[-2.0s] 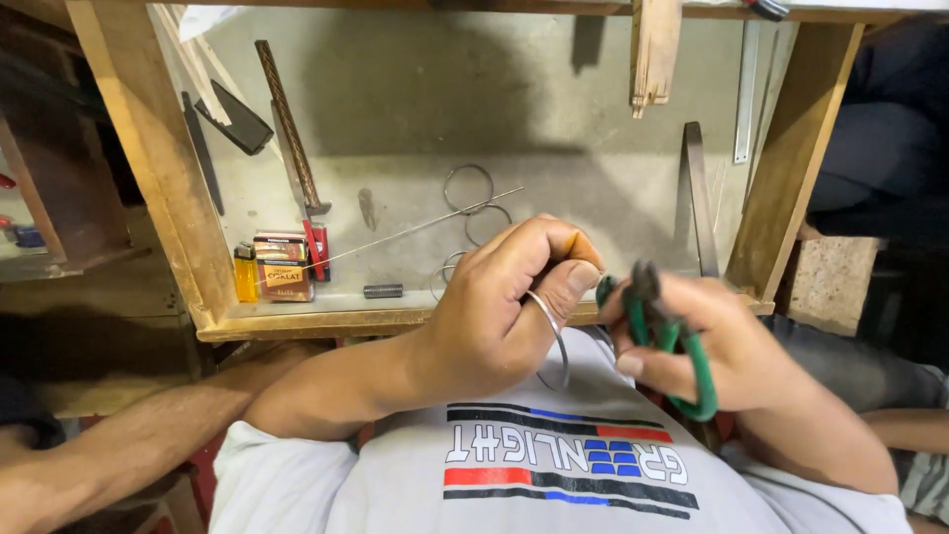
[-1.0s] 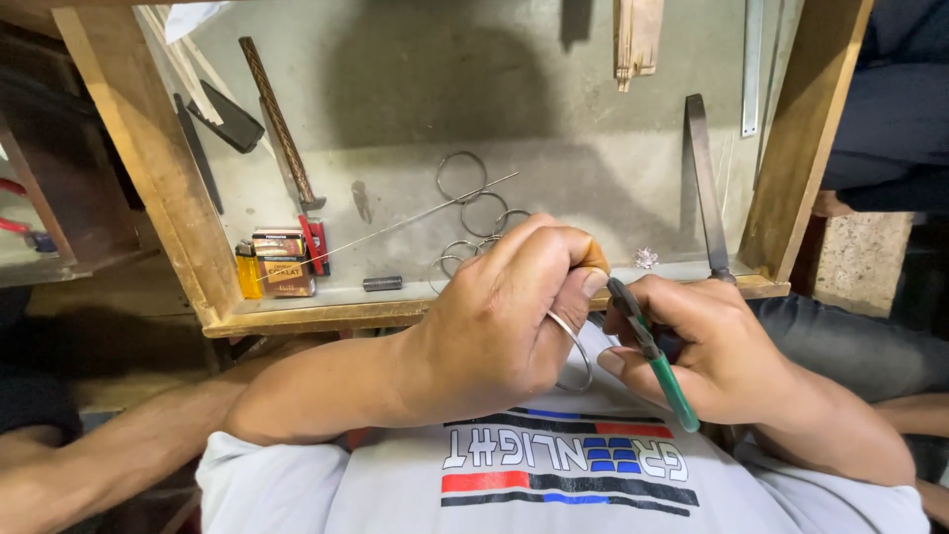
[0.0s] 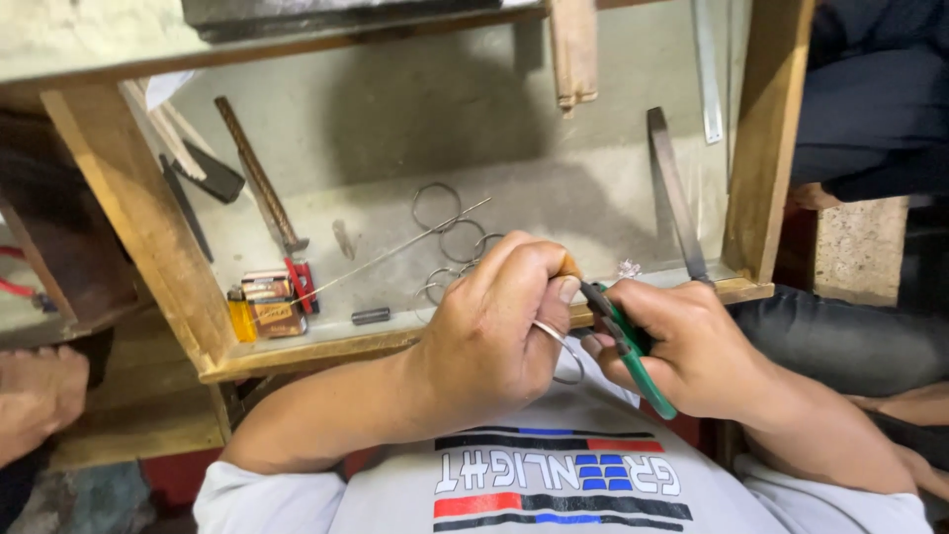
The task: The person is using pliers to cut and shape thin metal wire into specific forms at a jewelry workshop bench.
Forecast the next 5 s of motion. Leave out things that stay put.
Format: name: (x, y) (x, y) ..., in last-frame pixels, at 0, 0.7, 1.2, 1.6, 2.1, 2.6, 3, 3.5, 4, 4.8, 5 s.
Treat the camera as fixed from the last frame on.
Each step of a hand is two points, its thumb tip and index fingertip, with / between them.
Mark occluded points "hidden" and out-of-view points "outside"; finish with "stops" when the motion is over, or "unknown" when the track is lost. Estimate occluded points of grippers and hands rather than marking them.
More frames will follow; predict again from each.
green-handled metal snips: (623, 341) (688, 345) (676, 352) (667, 348) (683, 357) (669, 350) (664, 355) (651, 348) (765, 84) (775, 44) (646, 201)
silver wire bangle: (560, 349) (578, 295) (578, 313) (578, 314) (586, 319) (581, 320) (593, 328) (588, 324) (472, 287) (449, 305) (457, 301)
left hand: (561, 281)/(563, 284) (598, 272)/(610, 266) (589, 284)/(605, 273) (577, 278)/(601, 270) (577, 283)/(613, 275) (574, 279)/(606, 277) (578, 296)/(605, 288) (573, 296)/(595, 282) (485, 261)/(481, 253) (449, 278)/(449, 282) (462, 277)/(452, 275)
right hand: (596, 342)/(621, 338) (614, 363)/(632, 351) (612, 365)/(632, 354) (610, 351)/(640, 348) (618, 373)/(628, 356) (614, 359)/(631, 351) (619, 364)/(627, 350) (613, 349)/(630, 344) (724, 92)/(773, 91) (792, 68)/(801, 22) (668, 219)/(676, 177)

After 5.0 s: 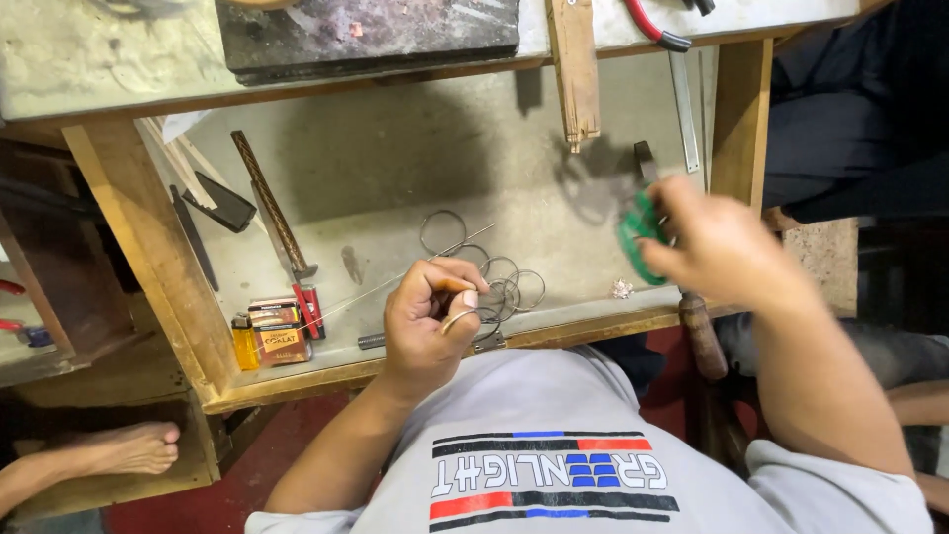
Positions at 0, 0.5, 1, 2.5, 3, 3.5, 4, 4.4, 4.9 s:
green-handled metal snips: (641, 225) (753, 13) (722, 65) stops
silver wire bangle: (469, 322) (472, 323) (489, 323) (542, 279) (553, 327) (535, 366) (547, 390) (557, 399) (584, 413)
left hand: (472, 298)/(463, 297) (481, 299)/(471, 295) (519, 295)/(489, 269) (535, 278)/(526, 240) (529, 290)/(550, 268) (556, 335)/(552, 309) (560, 341)/(540, 336) (554, 367)/(554, 350) (549, 376)/(555, 365)
right hand: (655, 241)/(659, 204) (772, 3)/outside (556, 303)/(563, 282) (596, 303)/(591, 305) (603, 348)/(602, 372) (610, 304)/(611, 318) (607, 307)/(612, 330) (604, 312)/(610, 328) (607, 315)/(606, 321)

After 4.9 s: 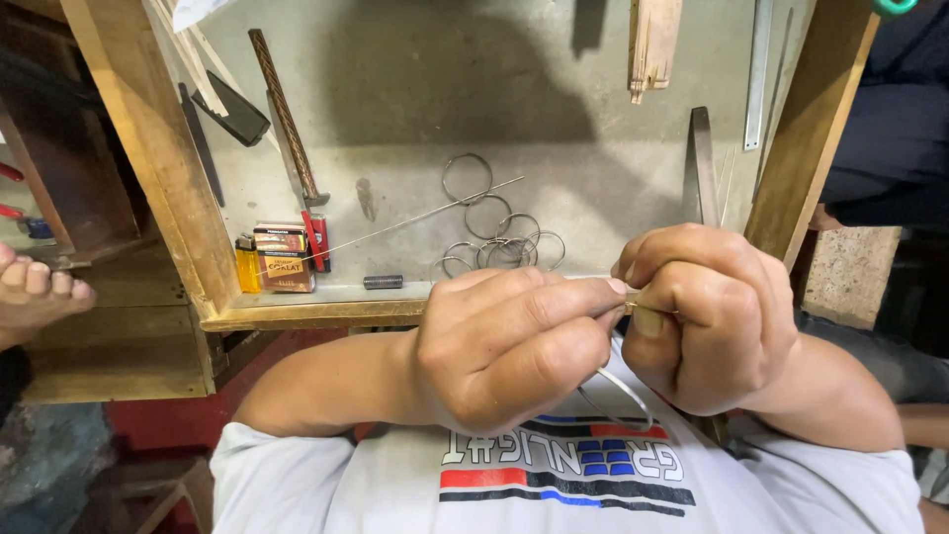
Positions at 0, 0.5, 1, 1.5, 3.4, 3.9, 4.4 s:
silver wire bangle: (623, 393) (621, 392) (610, 396) (610, 382) (568, 234) (575, 248) (577, 267)
left hand: (591, 347)/(594, 335) (603, 345)/(588, 332) (596, 331)/(590, 333) (593, 342)/(579, 335) (530, 250)/(534, 236) (544, 258)/(551, 252) (554, 271)/(559, 269)
right hand: (662, 288)/(655, 295) (649, 294)/(647, 295) (653, 314)/(658, 298) (641, 434)/(657, 317) unknown

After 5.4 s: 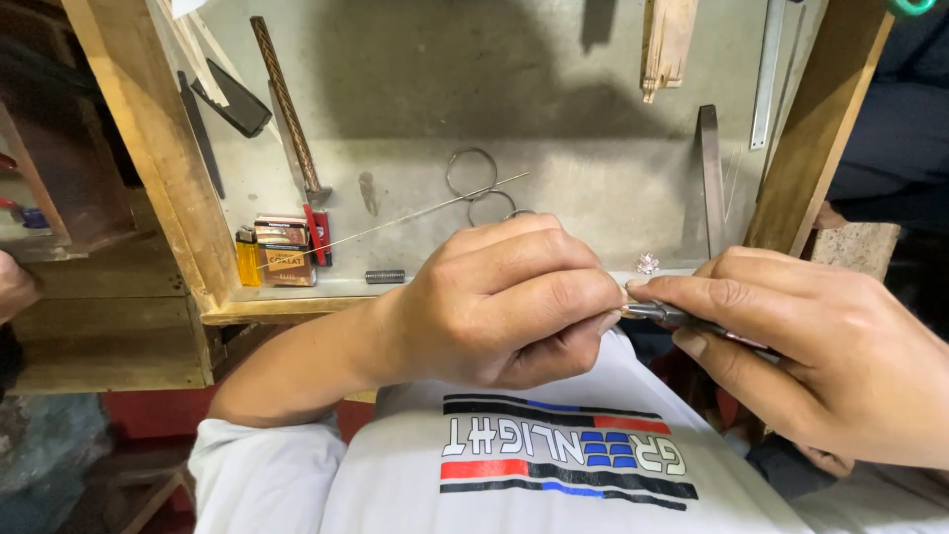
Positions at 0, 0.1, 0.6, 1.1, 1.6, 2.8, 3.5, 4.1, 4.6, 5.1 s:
silver wire bangle: (635, 307) (634, 308) (632, 314) (632, 310) (638, 332) (620, 295) (626, 276) (648, 300) (627, 283) (615, 294)
dark-handled round-nose pliers: (690, 320) (689, 321) (686, 326) (680, 324) (675, 334) (670, 334) (683, 318) (691, 330) (677, 314) (675, 338)
left hand: (610, 299)/(608, 296) (609, 302)/(609, 295) (603, 293)/(606, 295) (597, 302)/(607, 300) (612, 324)/(624, 301) (605, 325)/(606, 309) (608, 313)/(612, 289) (616, 322)/(633, 301) (609, 310)/(609, 288) (597, 330)/(609, 304)
right hand: (697, 338)/(641, 286) (699, 339)/(642, 287) (699, 342)/(640, 289) (694, 341)/(634, 292) (691, 355)/(650, 295) (684, 354)/(657, 297) (694, 336)/(663, 269) (706, 345)/(662, 280) (688, 333)/(661, 273) (698, 348)/(653, 287)

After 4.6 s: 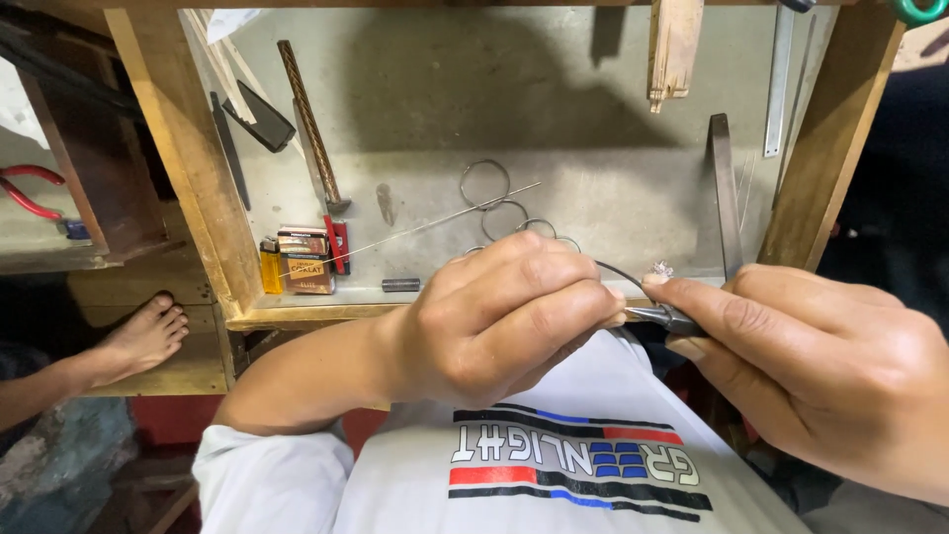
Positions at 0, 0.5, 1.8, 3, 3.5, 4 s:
silver wire bangle: (623, 286) (610, 297) (602, 304) (613, 304) (603, 298) (603, 295)
dark-handled round-nose pliers: (679, 319) (676, 342) (664, 345) (676, 333) stops
left hand: (605, 312)/(605, 292) (592, 332)/(604, 307) (585, 346)/(589, 329) (584, 335)/(597, 314) stops
right hand: (690, 338)/(662, 278) (699, 352)/(653, 292) (687, 358)/(647, 296) (695, 349)/(644, 283) (697, 352)/(644, 285) (703, 348)/(651, 289)

